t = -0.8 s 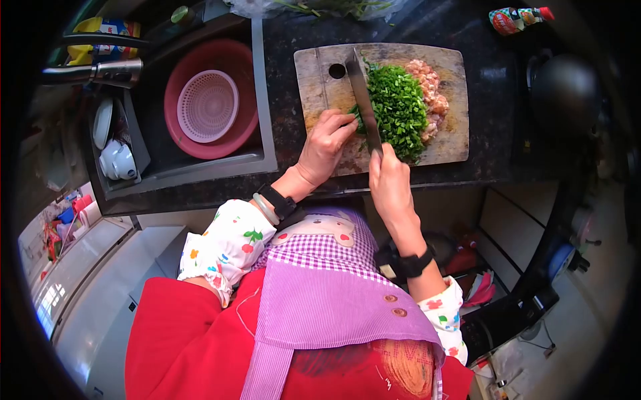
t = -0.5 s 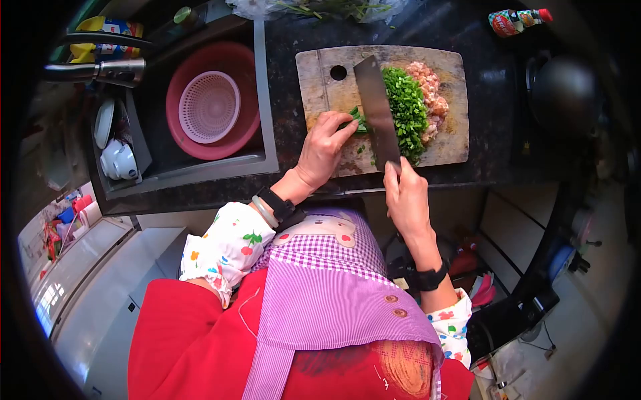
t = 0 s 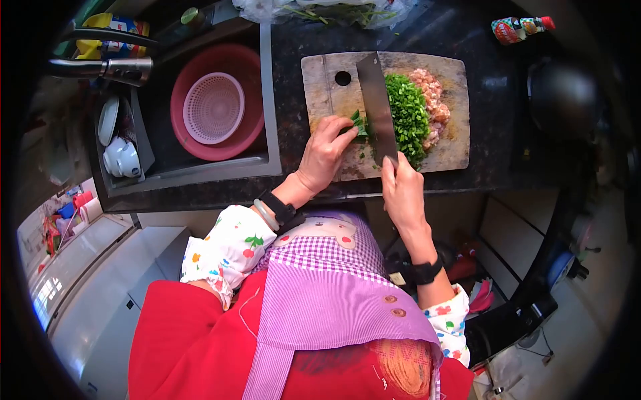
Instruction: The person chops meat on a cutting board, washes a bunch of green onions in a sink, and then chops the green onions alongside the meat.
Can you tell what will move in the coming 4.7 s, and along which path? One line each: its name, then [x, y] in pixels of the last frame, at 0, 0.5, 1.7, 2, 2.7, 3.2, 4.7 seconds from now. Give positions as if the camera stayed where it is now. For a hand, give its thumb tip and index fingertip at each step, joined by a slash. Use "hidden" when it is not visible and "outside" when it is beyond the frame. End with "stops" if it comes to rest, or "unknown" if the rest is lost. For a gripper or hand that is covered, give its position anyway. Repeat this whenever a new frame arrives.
bunch of green onions: [359, 126] [355, 127] [365, 123] [363, 125] [364, 125] [363, 126] [372, 125]
left hand: [345, 143]/[356, 129] [345, 147]/[355, 130] [354, 129]/[362, 118] [354, 129]/[360, 119] [348, 134]/[359, 114] [352, 136]/[361, 118] [356, 137]/[369, 122]

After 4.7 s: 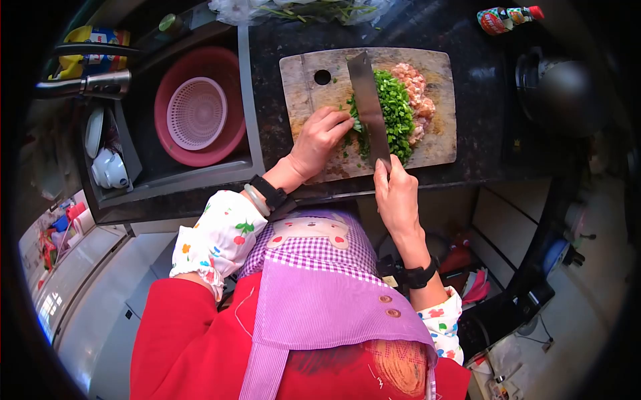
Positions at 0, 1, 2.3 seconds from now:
steel cleaver: [369, 108] [356, 104] [347, 93]
bunch of green onions: [355, 124] [347, 124] [340, 122]
right hand: [379, 163]/[380, 167] [368, 156]/[372, 160] [360, 143]/[364, 147]

